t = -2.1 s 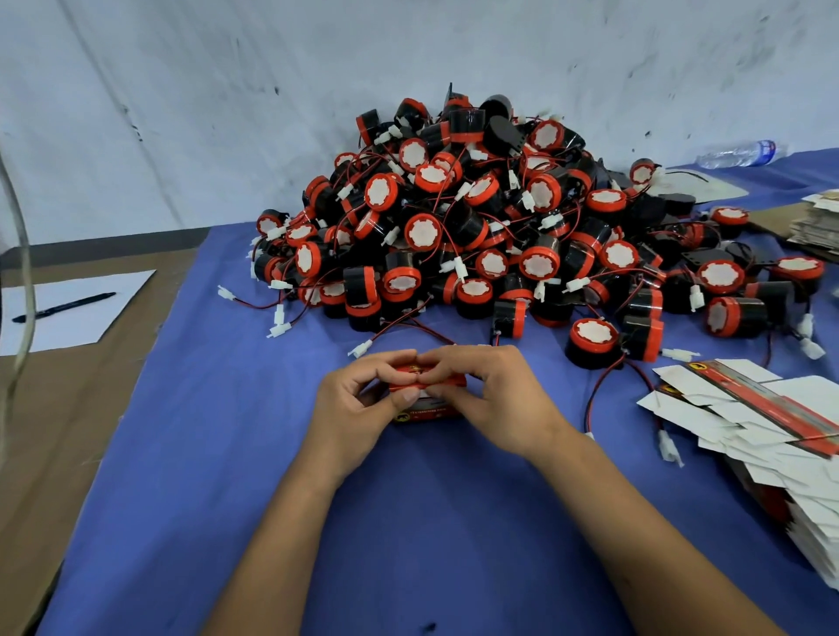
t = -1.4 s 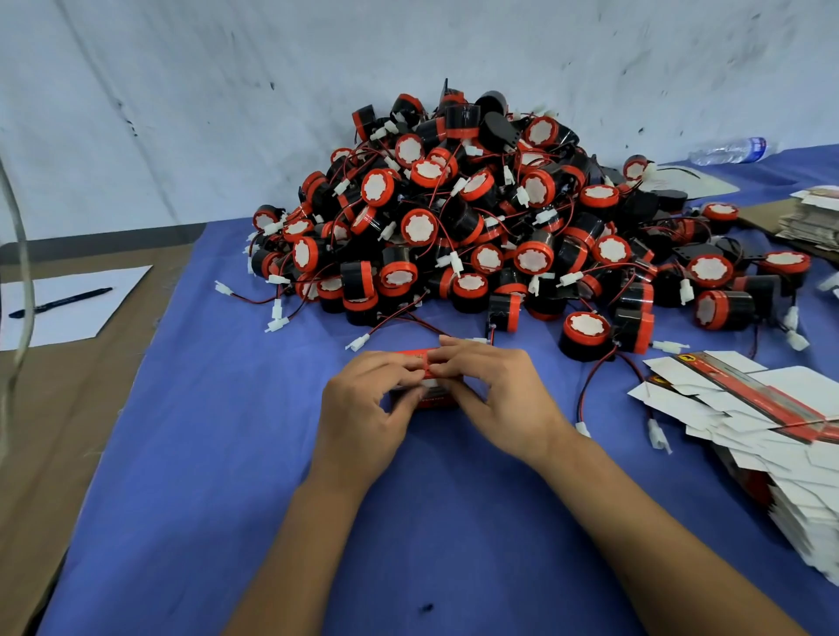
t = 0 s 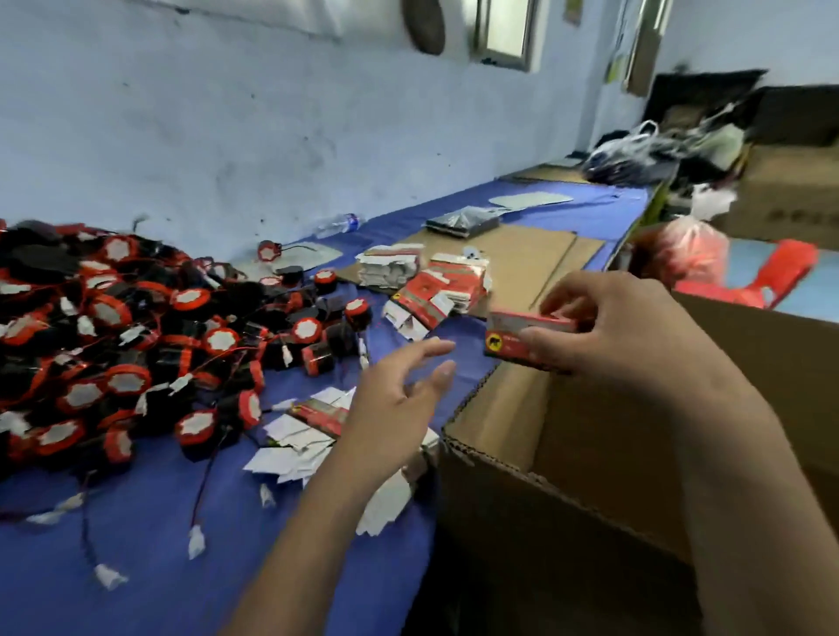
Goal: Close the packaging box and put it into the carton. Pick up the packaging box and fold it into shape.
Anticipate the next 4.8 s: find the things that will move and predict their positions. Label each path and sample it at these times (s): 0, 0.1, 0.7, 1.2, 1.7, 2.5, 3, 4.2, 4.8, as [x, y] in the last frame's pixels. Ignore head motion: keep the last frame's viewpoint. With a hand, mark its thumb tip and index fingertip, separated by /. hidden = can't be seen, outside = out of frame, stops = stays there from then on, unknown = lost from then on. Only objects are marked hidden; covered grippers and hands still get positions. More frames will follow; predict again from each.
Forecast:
small red packaging box: [527, 340] [575, 408] hidden hidden hidden hidden hidden hidden hidden
small red and white packaging box: [312, 422] [312, 422] [312, 422] [299, 435] [292, 444] [288, 468] [80, 478] outside outside
left hand: [457, 364]/[461, 343] [494, 368]/[494, 354] [415, 377]/[428, 381] [263, 446]/[272, 416] [261, 429]/[258, 419] [261, 429]/[261, 439] [54, 519]/[81, 490] outside outside
right hand: [515, 333]/[543, 323] [540, 396]/[580, 380] [522, 363]/[534, 354] [293, 431]/[315, 423] [285, 400]/[283, 357] [254, 421]/[308, 401] outside/[28, 399] outside outside

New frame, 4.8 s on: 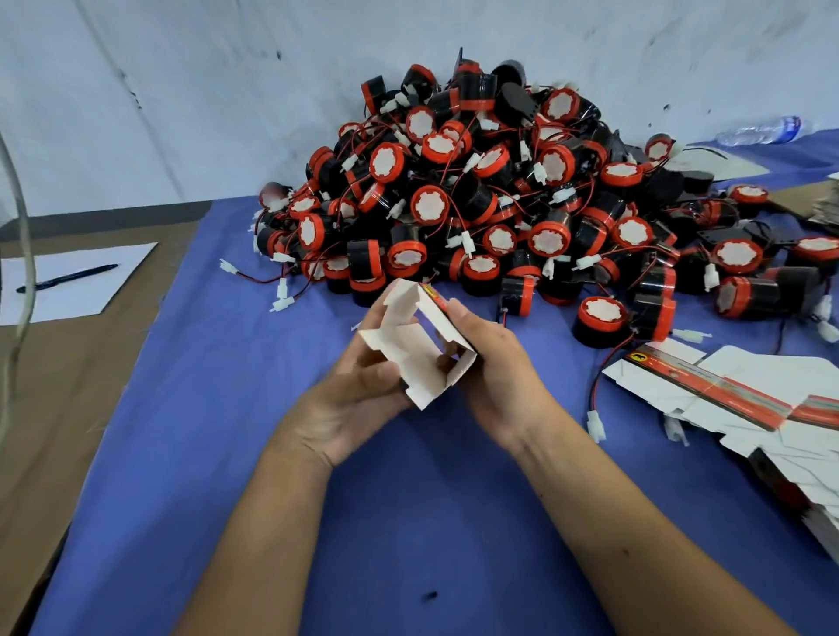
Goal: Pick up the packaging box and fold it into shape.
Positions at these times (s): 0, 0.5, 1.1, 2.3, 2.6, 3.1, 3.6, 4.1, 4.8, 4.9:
small red and white packaging box: [419, 342] [395, 332] [398, 347] [412, 328] [431, 343] [441, 348] [445, 350] [434, 351] [402, 328] [403, 333]
left hand: [420, 374]/[424, 305] [406, 315]/[411, 310] [364, 292]/[384, 301] [399, 321]/[404, 271] [440, 386]/[419, 283] [461, 376]/[433, 295] [456, 377]/[440, 292] [455, 376]/[427, 293] [378, 323]/[390, 332] [366, 320]/[376, 337]
right hand: [446, 307]/[418, 328] [411, 341]/[400, 336] [401, 350]/[413, 291] [405, 326]/[411, 296] [426, 338]/[427, 314] [433, 344]/[431, 316] [441, 344]/[437, 322] [435, 360]/[427, 318] [426, 363]/[403, 346] [479, 313]/[465, 300]

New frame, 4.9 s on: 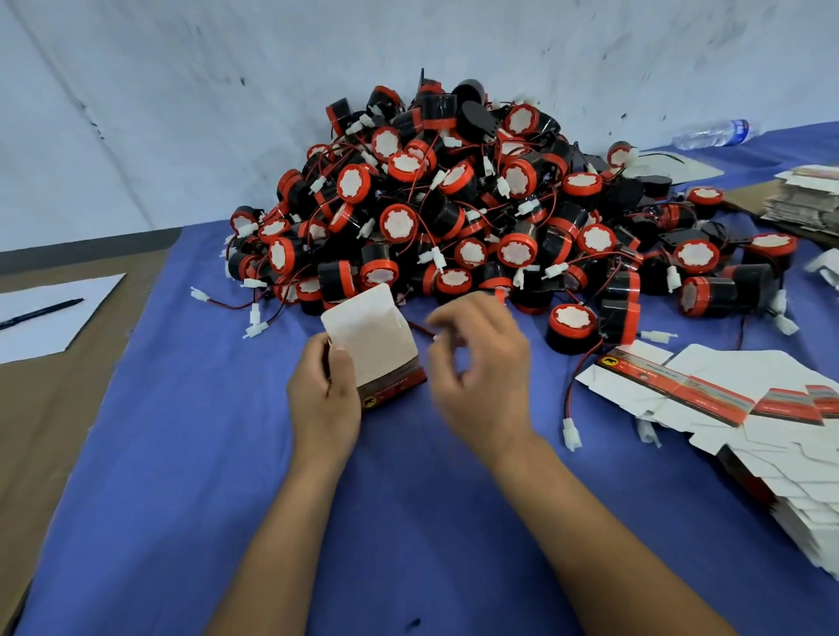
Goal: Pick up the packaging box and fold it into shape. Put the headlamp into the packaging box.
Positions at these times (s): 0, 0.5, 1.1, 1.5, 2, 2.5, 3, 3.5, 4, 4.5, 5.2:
small red and white packaging box: [376, 354] [363, 362] [375, 356] [386, 377] [396, 350] [401, 364] [392, 364] [399, 364] [406, 366] [400, 364] [400, 362]
black and red headlamp with wire: [477, 313] [422, 339] [448, 302] [368, 307] [380, 362] [394, 368] [398, 369] [403, 371] [407, 373] hidden hidden
left hand: [338, 343]/[350, 359] [322, 344]/[338, 370] [339, 335]/[350, 352] [348, 342]/[372, 328] [348, 334]/[374, 317] [378, 356]/[377, 339] [382, 356]/[377, 346] [375, 361]/[390, 345] [390, 360]/[395, 347] [398, 358]/[396, 341] [402, 359]/[397, 348]
right hand: [448, 330]/[434, 318] [419, 369]/[424, 330] [435, 323]/[456, 290] [358, 343]/[355, 274] [384, 375]/[369, 334] [431, 332]/[459, 286] [397, 339]/[412, 351] [396, 361]/[408, 357] [413, 352]/[415, 353] [431, 338]/[422, 345] [430, 337]/[423, 346]

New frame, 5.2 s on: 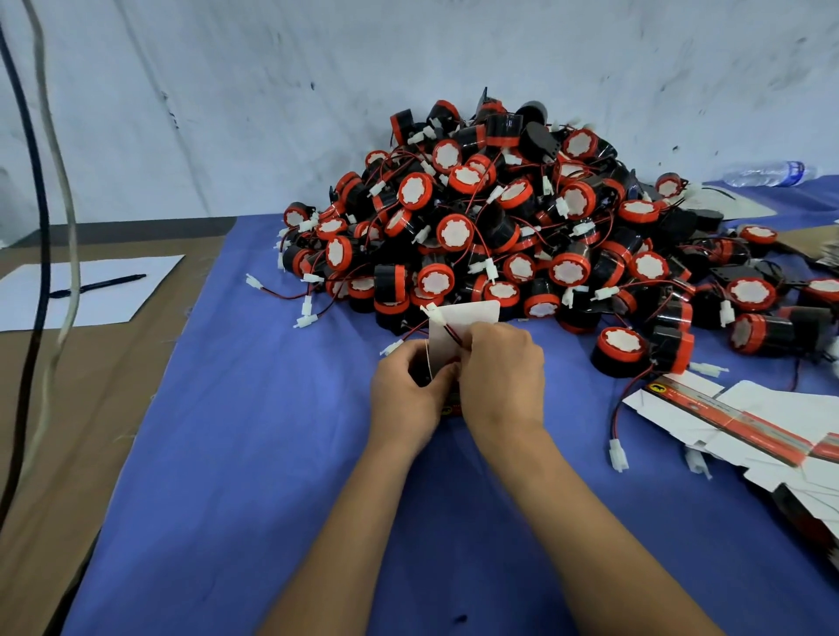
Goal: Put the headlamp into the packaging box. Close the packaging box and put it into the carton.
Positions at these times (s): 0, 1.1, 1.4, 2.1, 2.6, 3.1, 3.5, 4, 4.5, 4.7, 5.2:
small red and white packaging box: [451, 366] [453, 371] [454, 364] [455, 363] [456, 365] [454, 363] [457, 371] [457, 394] [463, 385] [463, 386] [456, 387]
left hand: [453, 363]/[449, 353] [453, 364]/[457, 352] [473, 400]/[463, 351] [463, 398]/[461, 365] [466, 404]/[464, 355] [464, 403]/[461, 358] [407, 346]/[423, 334] [437, 375]/[446, 360] [467, 399]/[454, 381] [467, 404]/[455, 380] [456, 416]/[456, 352]
right hand: [483, 345]/[475, 353] [433, 322]/[437, 342] [439, 346]/[441, 358] [444, 371]/[440, 383] [455, 371]/[458, 365] [448, 357]/[463, 381] [499, 348]/[486, 343] [473, 383]/[455, 357] [465, 404]/[459, 363] [467, 404]/[464, 365] [472, 371]/[456, 350]

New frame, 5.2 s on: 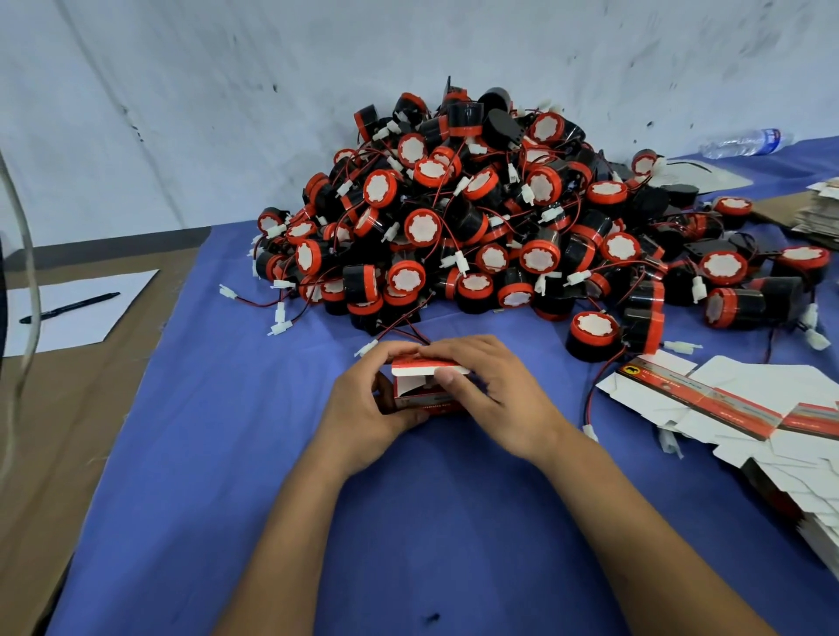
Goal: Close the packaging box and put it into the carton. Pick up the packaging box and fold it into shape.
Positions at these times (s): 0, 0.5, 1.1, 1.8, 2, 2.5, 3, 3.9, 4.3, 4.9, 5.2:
small red and white packaging box: [426, 384] [430, 381] [428, 377] outside outside hidden hidden hidden hidden hidden hidden
small red and white packaging box: [700, 401] [700, 401] [700, 401] [700, 401] [700, 401] [700, 401] [693, 392] [506, 333] [426, 362] stops
left hand: [429, 413]/[424, 349] [429, 402]/[418, 356] [414, 394]/[419, 386] outside outside outside [657, 375]/[648, 347] [504, 341]/[513, 325] [425, 384]/[440, 347] [425, 363]/[441, 339] [428, 371]/[444, 334]
right hand: [439, 367]/[424, 348] [435, 383]/[431, 363] [442, 395]/[429, 374] outside outside outside [683, 414]/[714, 396] [489, 351]/[508, 300] [427, 328]/[438, 360] [436, 331]/[414, 350] [454, 309]/[414, 352]

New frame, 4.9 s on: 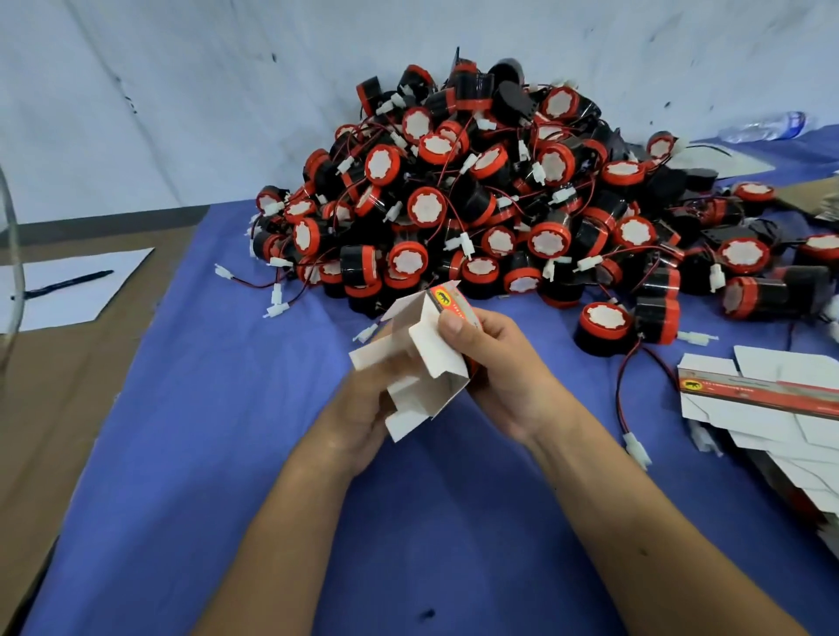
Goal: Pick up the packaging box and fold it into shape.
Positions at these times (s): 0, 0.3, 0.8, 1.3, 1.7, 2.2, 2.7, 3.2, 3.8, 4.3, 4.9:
small red and white packaging box: [422, 358] [423, 352] [406, 355] [413, 331] [394, 345] [401, 326] [386, 321] [407, 329] [432, 343] stops
left hand: [426, 347]/[443, 323] [429, 356]/[447, 317] [409, 333]/[412, 309] [398, 333]/[426, 296] [392, 315]/[408, 298] [372, 303]/[395, 278] [394, 328]/[378, 288] [394, 321]/[392, 268] [448, 376]/[418, 290] [445, 374]/[422, 292] [441, 366]/[424, 290]
right hand: [438, 313]/[415, 334] [458, 291]/[415, 335] [406, 339]/[390, 347] [413, 353]/[394, 338] [401, 381]/[372, 331] [398, 351]/[400, 320] [392, 356]/[412, 260] [389, 334]/[399, 309] [422, 332]/[419, 312] [427, 331]/[424, 312] [434, 344]/[428, 307]

